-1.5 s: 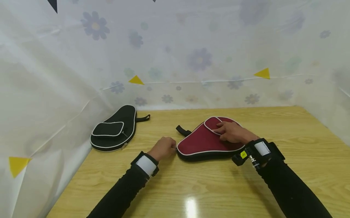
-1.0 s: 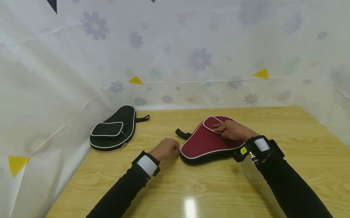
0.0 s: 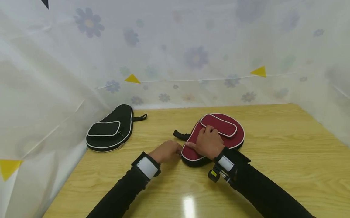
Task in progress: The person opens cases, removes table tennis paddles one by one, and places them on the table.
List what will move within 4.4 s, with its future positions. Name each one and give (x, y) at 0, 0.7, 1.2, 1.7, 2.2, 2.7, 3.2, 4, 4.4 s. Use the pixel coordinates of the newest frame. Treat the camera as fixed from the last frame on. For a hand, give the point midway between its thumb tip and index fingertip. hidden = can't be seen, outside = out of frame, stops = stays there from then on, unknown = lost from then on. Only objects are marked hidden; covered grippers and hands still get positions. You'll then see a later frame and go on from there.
maroon paddle case with white piping: (212, 139) (211, 138) (209, 138) (206, 138) (205, 138) (205, 138) (204, 138) (201, 134) (193, 139)
left hand: (182, 157) (182, 155) (185, 159) (188, 162) (191, 164) (191, 164) (191, 165) (191, 129) (178, 114)
right hand: (199, 138) (194, 139) (193, 142) (194, 144) (195, 145) (196, 141) (219, 127) (211, 114) (187, 122)

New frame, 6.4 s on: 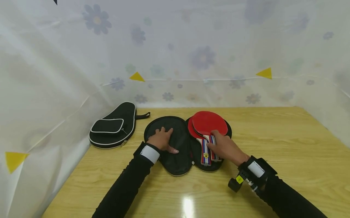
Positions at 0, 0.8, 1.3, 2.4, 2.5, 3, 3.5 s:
red table tennis paddle: (210, 127) (213, 127) (233, 120) (253, 128) stops
right hand: (211, 139) (218, 138) (237, 132) (259, 143) (259, 144) (259, 145) (261, 146)

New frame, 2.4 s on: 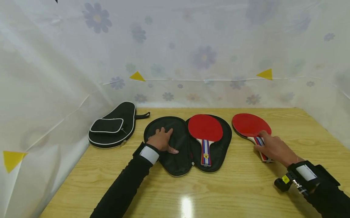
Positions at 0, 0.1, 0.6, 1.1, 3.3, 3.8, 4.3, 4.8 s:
red table tennis paddle: (253, 129) (253, 129) (253, 129) (255, 129) hidden (302, 120) stops

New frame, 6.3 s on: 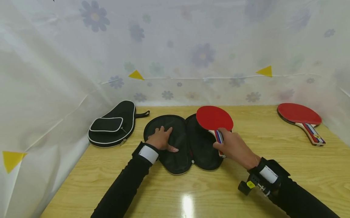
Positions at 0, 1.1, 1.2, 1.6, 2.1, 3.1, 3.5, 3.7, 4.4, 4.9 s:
red table tennis paddle: (215, 123) (249, 122) (250, 123) (250, 123) (254, 120) (266, 119) stops
right hand: (219, 137) (253, 137) (254, 137) (253, 141) (258, 134) (268, 132) (269, 131) (269, 132) (256, 131) (211, 149)

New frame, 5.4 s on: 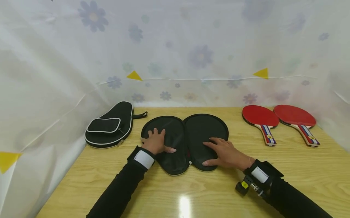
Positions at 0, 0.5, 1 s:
left hand: (171, 139) (156, 127) unknown

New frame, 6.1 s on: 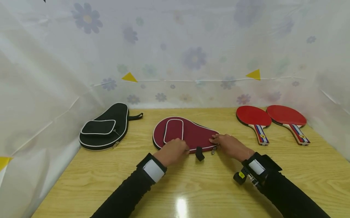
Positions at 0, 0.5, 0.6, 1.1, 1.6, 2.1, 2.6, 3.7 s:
left hand: (189, 154) (172, 133) (170, 133) (162, 138) (162, 137) (162, 142) (169, 140) (185, 147)
right hand: (215, 143) (213, 147) (212, 148) (198, 149) (198, 148) (202, 145) (205, 140) (203, 132)

